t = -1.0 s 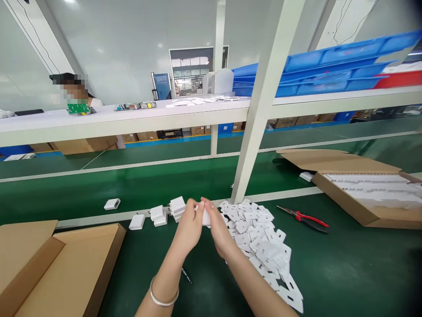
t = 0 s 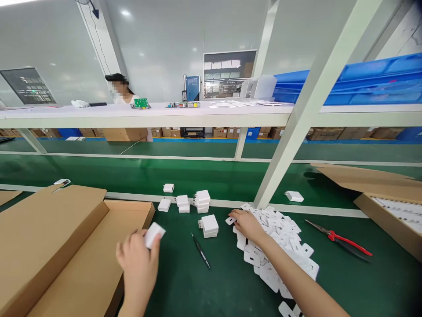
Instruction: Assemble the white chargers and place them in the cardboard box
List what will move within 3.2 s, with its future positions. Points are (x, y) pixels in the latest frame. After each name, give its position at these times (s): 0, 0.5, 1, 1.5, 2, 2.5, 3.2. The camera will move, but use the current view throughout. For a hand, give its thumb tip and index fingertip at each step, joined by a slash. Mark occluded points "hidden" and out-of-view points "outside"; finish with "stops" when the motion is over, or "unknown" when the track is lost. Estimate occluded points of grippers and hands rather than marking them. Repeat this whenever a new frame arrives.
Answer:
white charger: (154, 234) (152, 242) (184, 289) (182, 291) (189, 293) (197, 292) (200, 288)
white charger cover: (231, 220) (235, 211) (200, 281) (180, 293) (183, 302) (189, 306) (196, 298)
left hand: (156, 234)/(151, 234) (151, 243)/(148, 244) (165, 278)/(184, 279) (173, 314)/(188, 281) (185, 309)/(185, 260) (184, 304)/(190, 261) (190, 289)/(204, 278)
right hand: (238, 222)/(228, 217) (238, 213)/(236, 210) (211, 286)/(202, 272) (199, 296)/(182, 282) (188, 298)/(182, 271) (191, 308)/(191, 275) (195, 291)/(195, 271)

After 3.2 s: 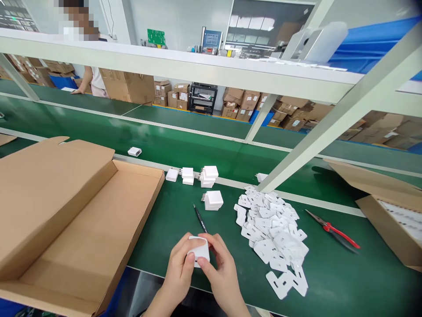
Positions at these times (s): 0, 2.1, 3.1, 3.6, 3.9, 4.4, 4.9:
white charger: (198, 250) hidden hidden hidden hidden (26, 272) (26, 272)
white charger: (134, 151) (134, 151) (200, 162) (220, 208) (192, 221) (194, 255) (180, 260)
white charger cover: hidden hidden (246, 200) (245, 201) (229, 218) stops
black tweezers: (200, 219) (200, 219) (200, 219) (200, 219) (200, 219) (198, 213) (257, 255)
left hand: (192, 252)/(206, 244) (107, 204)/(99, 206) (203, 166)/(195, 152) (215, 209)/(213, 200) (198, 221)/(186, 212) (197, 263)/(198, 241) (189, 269)/(192, 245)
right hand: (198, 255)/(198, 238) (237, 209)/(234, 206) (243, 201)/(241, 198) (246, 208)/(242, 197) (235, 221)/(229, 219) (202, 225)/(192, 214) (238, 239)/(231, 236)

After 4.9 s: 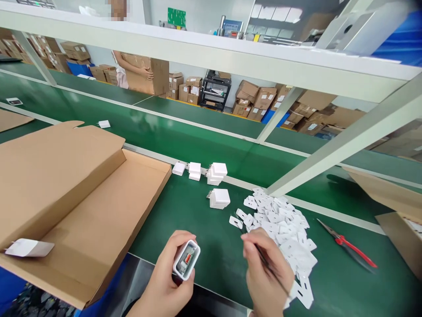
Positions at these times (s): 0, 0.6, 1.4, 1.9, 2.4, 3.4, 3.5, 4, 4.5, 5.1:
white charger: (187, 259) (188, 257) (190, 256) (190, 255) (190, 255) (190, 257) (191, 258) (191, 250) (184, 237) (203, 244)
white charger cover: (235, 222) (235, 222) (235, 222) (235, 222) (235, 222) (235, 222) (235, 222) (235, 222) (235, 222) (217, 241)
black tweezers: (267, 262) (216, 291) (219, 288) (216, 287) (219, 284) (231, 277) (238, 273) (244, 267) (204, 224) (204, 224)
left hand: (192, 266)/(197, 243) (192, 263)/(194, 238) (192, 261)/(195, 237) (194, 260)/(196, 236) (195, 259)/(196, 236) (191, 266)/(198, 240) (190, 267)/(198, 240) (193, 256)/(198, 233) (186, 239)/(187, 230) (194, 235)/(208, 239)
right hand: (247, 243)/(240, 238) (205, 285)/(197, 283) (209, 283)/(199, 281) (206, 282)/(198, 278) (211, 278)/(202, 278) (217, 267)/(208, 266) (223, 264)/(214, 266) (226, 254)/(218, 260) (221, 228)/(210, 218) (222, 243)/(217, 233)

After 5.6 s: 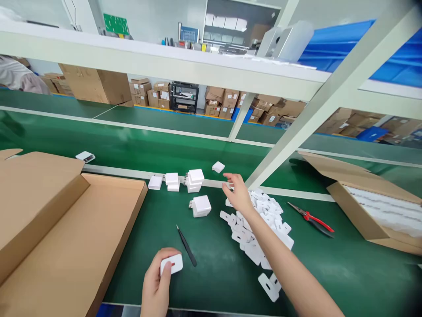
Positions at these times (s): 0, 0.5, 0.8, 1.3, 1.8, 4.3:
white charger: (171, 265) (174, 268) (176, 271) (188, 288) (188, 283) outside
white charger cover: (172, 264) (174, 269) (175, 272) (189, 304) (188, 290) hidden
white charger: (218, 166) (218, 180) (217, 202) stops
white charger: (85, 157) (85, 157) (85, 157) (85, 157) (85, 157) (233, 197)
right hand: (223, 187)/(221, 179) (216, 183)/(215, 174) (222, 215)/(218, 206) (191, 289)/(189, 265) (193, 277)/(190, 262) (225, 196)/(231, 190)

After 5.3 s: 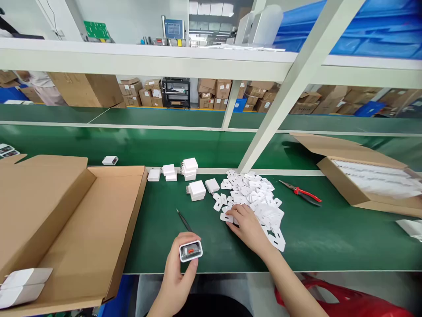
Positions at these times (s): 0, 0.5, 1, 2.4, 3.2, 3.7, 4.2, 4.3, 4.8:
white charger: (191, 251) (183, 254) (140, 237) (179, 263) (190, 248) (175, 242) (163, 237) (164, 237) (173, 249)
white charger cover: (227, 217) (222, 222) (218, 225) (185, 259) (192, 259) (177, 250) (164, 243) (166, 243) (175, 253)
white charger: (110, 160) (110, 160) (110, 160) (110, 160) (110, 160) (215, 159) (214, 173) (212, 181) (213, 183)
left hand: (193, 254)/(196, 243) (185, 256)/(189, 246) (147, 236)/(141, 238) (180, 258)/(191, 248) (189, 252)/(198, 240) unknown
right hand: (231, 220)/(227, 217) (223, 225)/(218, 223) (220, 228)/(213, 228) (197, 255)/(189, 240) (193, 253)/(190, 236) (217, 167)/(212, 158) (211, 177)/(217, 174) (209, 186)/(215, 181) (178, 253)/(176, 240)

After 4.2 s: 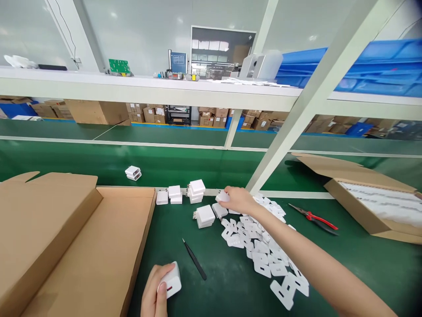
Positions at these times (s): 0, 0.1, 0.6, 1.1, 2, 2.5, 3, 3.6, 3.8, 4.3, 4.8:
white charger: (171, 280) (172, 279) (187, 297) (194, 301) (32, 298) hidden hidden hidden hidden outside outside
white charger cover: (171, 287) (173, 286) (186, 305) outside hidden hidden hidden hidden hidden hidden hidden
white charger: (223, 196) (221, 206) stops
stack of white chargers: (133, 173) (133, 173) (133, 173) (133, 173) (133, 173) (200, 174) (225, 203) stops
white charger: outside outside outside outside outside outside outside (174, 175) (173, 167) (195, 311) outside
white charger cover: hidden hidden hidden hidden hidden hidden hidden hidden hidden (240, 245) outside
left hand: (166, 280)/(175, 270) (168, 279)/(176, 270) (175, 292)/(191, 281) (162, 302)/(184, 273) (36, 291)/(39, 291) unknown
right hand: (219, 201)/(225, 197) (218, 211)/(223, 206) (191, 305)/(186, 285) outside/(196, 280) (221, 190)/(219, 184) (200, 176)/(202, 172) (223, 208)/(223, 195) (234, 213)/(234, 199) (239, 233)/(234, 220) (241, 252)/(234, 233) outside

